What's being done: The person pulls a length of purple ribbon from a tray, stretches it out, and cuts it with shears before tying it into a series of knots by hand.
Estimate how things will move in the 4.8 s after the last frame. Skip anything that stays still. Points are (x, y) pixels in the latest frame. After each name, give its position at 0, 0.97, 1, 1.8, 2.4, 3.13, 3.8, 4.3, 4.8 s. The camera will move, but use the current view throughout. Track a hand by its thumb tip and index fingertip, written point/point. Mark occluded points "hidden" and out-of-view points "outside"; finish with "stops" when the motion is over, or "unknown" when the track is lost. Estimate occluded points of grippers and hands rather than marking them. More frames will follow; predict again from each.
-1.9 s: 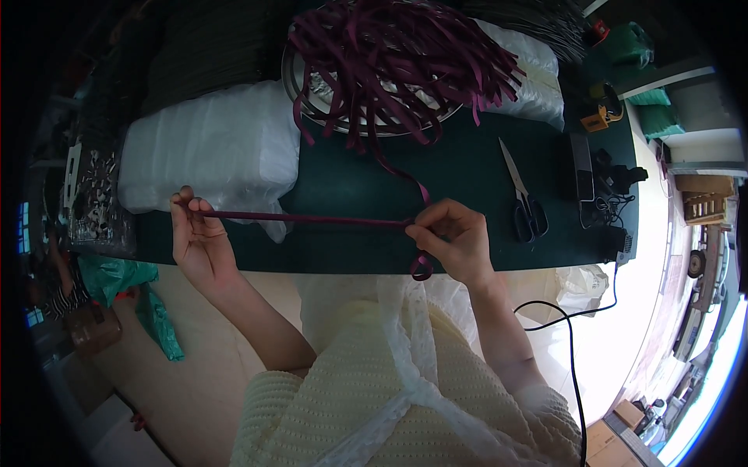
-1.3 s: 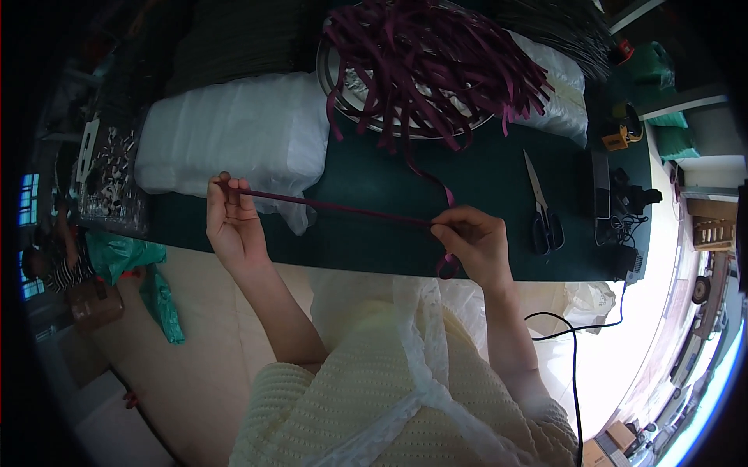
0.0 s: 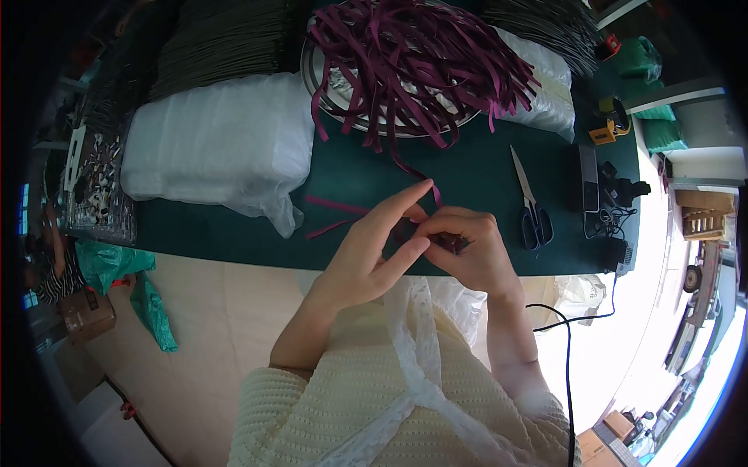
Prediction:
long purple ribbon: (430, 231) (422, 231) (422, 232) (424, 218) (431, 216) (401, 247) (410, 238) (429, 226) (432, 231)
short purple ribbon strip: (356, 212) (350, 214) (351, 214) (345, 208) (342, 221) (344, 216) (344, 223) stops
left hand: (420, 239)/(418, 181) (409, 244)/(405, 244) (406, 243)/(402, 244) (371, 238)/(367, 239) (377, 259)/(373, 257) (372, 249)/(366, 249) (398, 261)/(403, 240) (416, 251)/(413, 250) (415, 239)/(413, 240)
right hand: (423, 244)/(421, 234) (431, 251)/(429, 226) (432, 251)/(431, 223) (476, 207)/(469, 198) (403, 245)/(388, 250) (404, 255)/(405, 248) (413, 254)/(413, 247) (429, 248)/(431, 241) (447, 237)/(449, 229)

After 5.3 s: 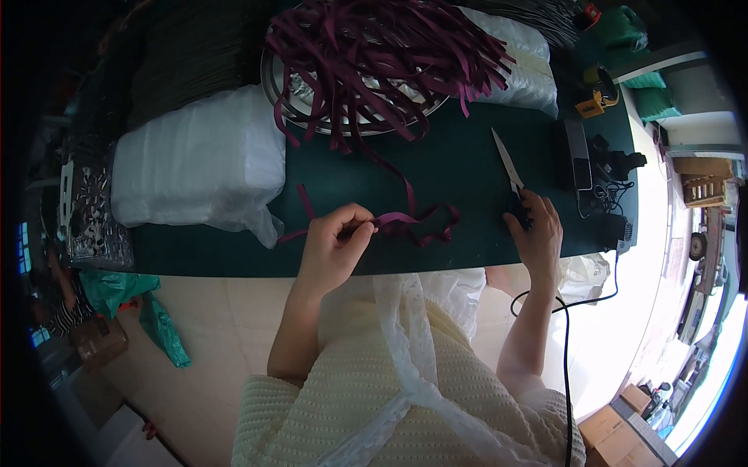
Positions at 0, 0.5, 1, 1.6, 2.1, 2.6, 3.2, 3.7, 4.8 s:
blue-handled shears: (517, 189) (526, 206) (434, 288) (410, 281) (410, 280) (414, 279) (417, 278) (516, 197) (521, 186)
long purple ribbon: (415, 219) (413, 218) (412, 216) (410, 216) (410, 216) (411, 210) (413, 203) stops
short purple ribbon strip: (313, 218) (315, 222) (314, 219) (318, 230) (318, 233) (316, 233) (314, 233) (314, 229) (339, 250)
short purple ribbon strip: hidden hidden hidden hidden hidden hidden (305, 241) (303, 239) (324, 247)
left hand: (371, 226)/(370, 230) (366, 228)/(370, 231) (359, 225)/(363, 229) (367, 241)/(368, 245) (368, 244)/(370, 249) unknown
right hand: (517, 215)/(526, 197) (529, 234)/(533, 207) (466, 333)/(426, 294) (428, 321)/(399, 279) (423, 310)/(401, 281) (427, 308)/(406, 283) (422, 307)/(411, 284) (510, 212)/(521, 198) (421, 257)/(419, 245)

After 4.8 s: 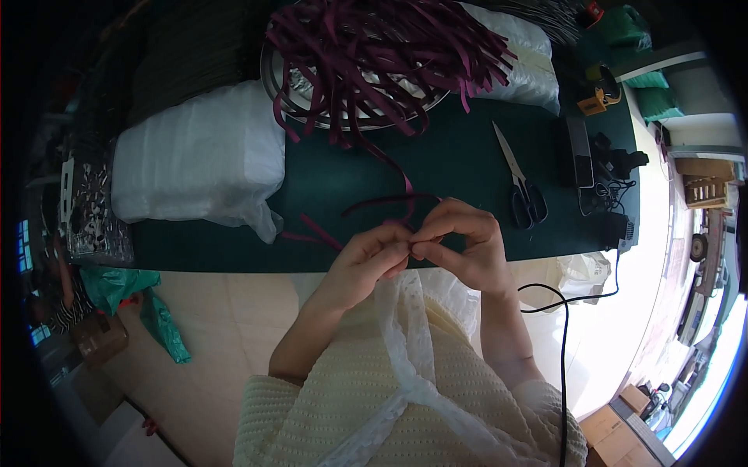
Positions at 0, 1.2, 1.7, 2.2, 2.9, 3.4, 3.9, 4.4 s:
long purple ribbon: (409, 197) (409, 197) (409, 197) (409, 197) (409, 197) (409, 197) (411, 198) (405, 216)
short purple ribbon strip: (337, 245) (335, 242) (374, 239) (435, 239) (532, 342) (501, 335) (456, 269) (464, 257)
short purple ribbon strip: (321, 242) (326, 239) (327, 239) (381, 224) (380, 197) (339, 108) hidden hidden
left hand: (406, 249)/(415, 257) (405, 239)/(416, 246) (405, 234)/(407, 224) (379, 226)/(379, 217) (369, 174)/(367, 166) (338, 75)/(345, 56) (348, 207)/(348, 198) (363, 219)/(362, 206)
right hand: (419, 252)/(417, 240) (417, 246)/(419, 237) (424, 231)/(427, 228) (518, 245)/(506, 238) (616, 372)/(601, 382) (552, 332)/(538, 332) (442, 244)/(436, 231) (468, 216)/(464, 200)

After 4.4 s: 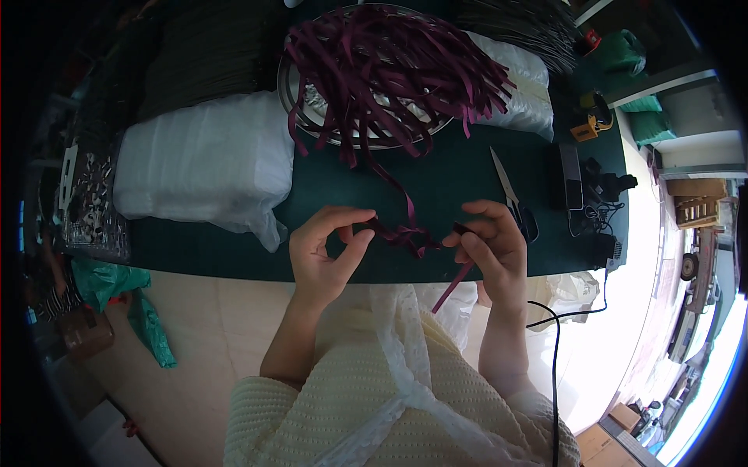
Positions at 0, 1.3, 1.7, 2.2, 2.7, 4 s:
long purple ribbon: (408, 231) (411, 219) (411, 220) (409, 220) (367, 227) (331, 293)
short purple ribbon strip: (462, 271) (420, 269) (420, 272) (417, 277) (353, 219) (140, 239)
left hand: (368, 232)/(368, 220) (397, 238)/(407, 224) (401, 243)/(406, 226) (398, 239)/(400, 227) (292, 186)/(291, 171) (80, 246)/(76, 230)
right hand: (466, 233)/(463, 219) (413, 244)/(423, 239) (415, 243)/(426, 238) (410, 244)/(421, 239) (400, 258)/(399, 244) (473, 315)/(458, 304)

